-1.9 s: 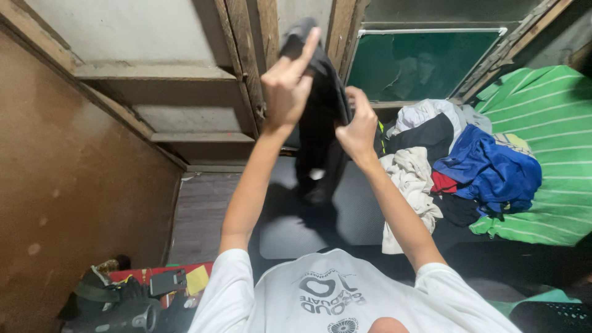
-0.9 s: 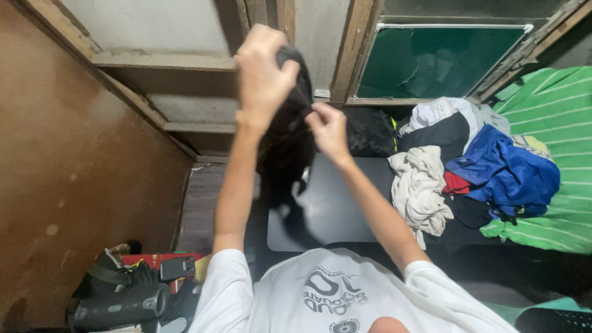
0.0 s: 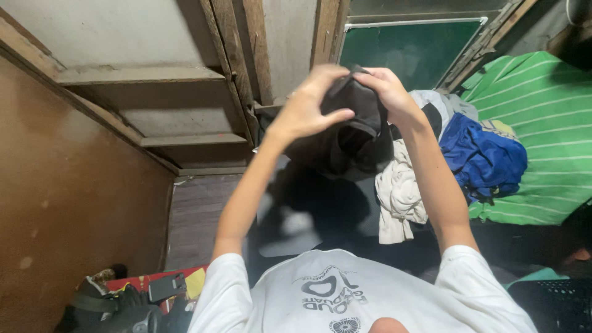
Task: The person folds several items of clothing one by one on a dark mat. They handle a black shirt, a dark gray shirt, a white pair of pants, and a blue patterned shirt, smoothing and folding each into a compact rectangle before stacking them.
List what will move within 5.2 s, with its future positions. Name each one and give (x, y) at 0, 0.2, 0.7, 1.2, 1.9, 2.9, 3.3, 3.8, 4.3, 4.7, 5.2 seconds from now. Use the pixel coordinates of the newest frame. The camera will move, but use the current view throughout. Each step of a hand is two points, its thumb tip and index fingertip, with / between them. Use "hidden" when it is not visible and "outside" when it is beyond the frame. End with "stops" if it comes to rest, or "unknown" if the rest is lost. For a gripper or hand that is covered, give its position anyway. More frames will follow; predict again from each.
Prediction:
dark gray T-shirt: (344, 134) (355, 137) (323, 133) (345, 141) (364, 123) (404, 239) (393, 227) (349, 236) (319, 206) (318, 205) (315, 210)
left hand: (346, 114)/(340, 78) (337, 91)/(335, 82) (266, 52)/(260, 50) (267, 105)/(262, 95) (281, 90)/(275, 82) (337, 277)/(350, 269) (324, 254)/(323, 238) (252, 250)/(249, 236) (257, 152)/(255, 148) (264, 155)/(250, 151) (253, 183)/(250, 184)
right hand: (360, 76)/(348, 78) (360, 113)/(359, 81) (407, 120)/(404, 114) (457, 91)/(456, 84) (478, 69)/(487, 87) (481, 190)/(484, 191) (462, 183)/(463, 181) (468, 253)/(455, 232) (389, 156)/(394, 152) (384, 173)/(390, 165) (393, 152)/(396, 154)

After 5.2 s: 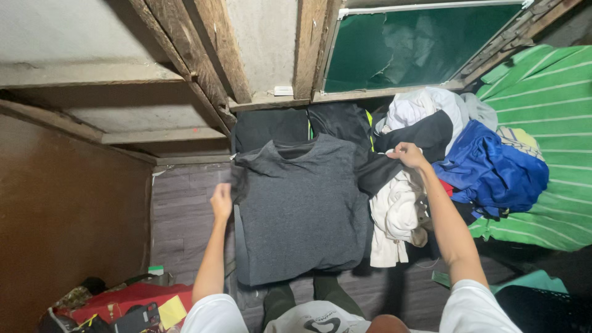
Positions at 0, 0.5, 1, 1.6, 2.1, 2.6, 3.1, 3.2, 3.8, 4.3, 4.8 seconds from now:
left hand: (230, 183)/(227, 183) (329, 163)/(325, 161) (381, 155)/(382, 151) (360, 146)/(355, 145) (239, 173)/(230, 182) (222, 193)/(218, 190) (264, 195)/(257, 186) (253, 189)/(249, 189) (279, 271)/(270, 249) (270, 196)/(267, 181) (291, 177)/(283, 168)
right hand: (391, 149)/(393, 152) (378, 148)/(386, 142) (365, 161)/(367, 153) (357, 207)/(358, 194) (298, 163)/(300, 159) (232, 157)/(233, 155) (254, 159)/(255, 155) (296, 152)/(299, 151) (355, 243)/(366, 243) (343, 203)/(351, 189) (361, 166)/(363, 165)

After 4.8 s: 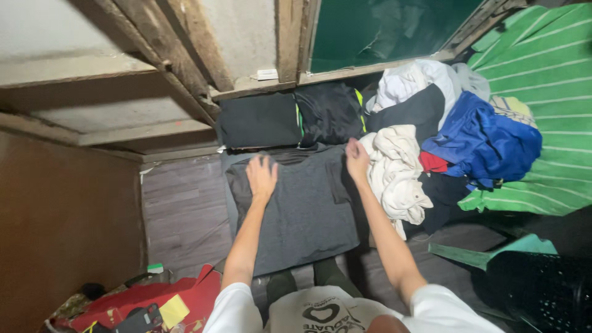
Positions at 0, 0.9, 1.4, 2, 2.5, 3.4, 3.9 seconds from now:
dark gray T-shirt: (296, 208) (281, 209) (262, 209) (269, 208) (269, 216) (308, 190) (313, 194)
left hand: (277, 165)/(269, 156) (348, 165)/(339, 157) (226, 155)/(226, 154) (247, 179)/(220, 168) (247, 176)/(227, 162) (229, 186)/(218, 190) (238, 200)/(220, 206)
right hand: (348, 148)/(350, 147) (321, 242)/(324, 235) (236, 277)/(234, 262) (301, 269)/(308, 243) (292, 276)/(296, 260) (380, 185)/(388, 174) (390, 189)/(413, 191)

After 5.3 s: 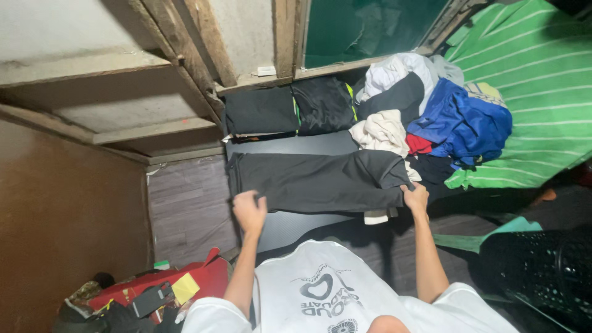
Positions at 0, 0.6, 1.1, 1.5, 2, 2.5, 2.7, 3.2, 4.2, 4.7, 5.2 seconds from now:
dark gray T-shirt: (316, 182) (307, 183) (289, 174) (274, 175) (275, 178) (275, 183) (275, 183) (281, 183) (272, 189) (292, 186) (299, 197)
left hand: (263, 198)/(254, 193) (383, 146)/(379, 144) (265, 129)/(268, 125) (241, 181)/(227, 181) (239, 191)/(236, 196) (239, 207)/(227, 202) (260, 209)/(252, 204) (251, 162)/(244, 154) (262, 209)/(262, 225) (269, 192)/(262, 197) (275, 247)/(288, 226)
right hand: (399, 181)/(410, 179) (389, 182)/(401, 182) (252, 186)/(259, 184) (291, 190)/(300, 181) (310, 199)/(310, 198) (311, 214)/(317, 200) (312, 214)/(314, 207) (314, 158)/(318, 158) (303, 160)/(311, 148) (334, 191)/(335, 195) (342, 240)/(329, 227)

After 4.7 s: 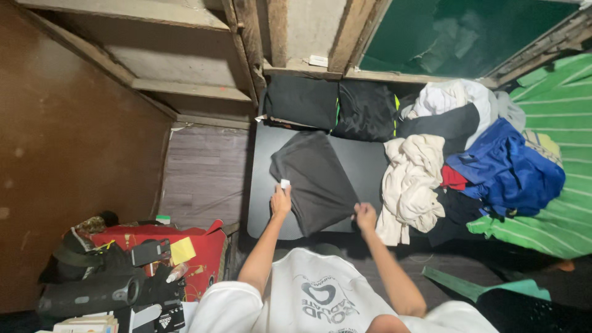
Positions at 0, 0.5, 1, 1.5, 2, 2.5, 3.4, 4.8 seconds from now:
dark gray T-shirt: (314, 182) (319, 196) (327, 172) (323, 168) (315, 109) (310, 90) (307, 104) (307, 104)
off-white pants: (411, 185) (411, 185) (411, 185) (411, 185) (411, 185) (411, 185) (419, 191) (435, 182)
left hand: (291, 182)/(282, 185) (282, 238)/(301, 221) (299, 167)/(294, 162) (306, 165)/(288, 167) (283, 106)/(271, 99) (295, 83)/(284, 67) (397, 161)/(383, 160) (408, 237)/(431, 188)
right hand: (356, 199)/(356, 204) (351, 250)/(342, 233) (358, 173)/(363, 170) (340, 166)/(352, 170) (349, 120)/(350, 116) (321, 101)/(331, 87) (425, 200)/(450, 201) (521, 125)/(505, 114)

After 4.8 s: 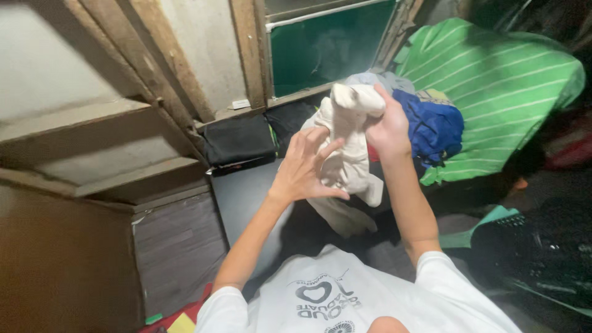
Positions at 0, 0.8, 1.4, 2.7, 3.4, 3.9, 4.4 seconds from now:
off-white pants: (344, 148) (290, 163) (269, 173) (290, 153) (277, 160) (363, 154) (487, 129)
left hand: (341, 194)/(332, 148) (268, 115)/(289, 111) (242, 128)/(259, 114) (221, 129)/(223, 123) (226, 157)/(223, 116) (255, 102)/(259, 93) (406, 69)/(411, 54)
right hand: (377, 85)/(363, 82) (306, 139)/(314, 91) (293, 141)/(286, 110) (363, 119)/(356, 119) (353, 143)/(358, 136) (487, 152)/(493, 128) outside

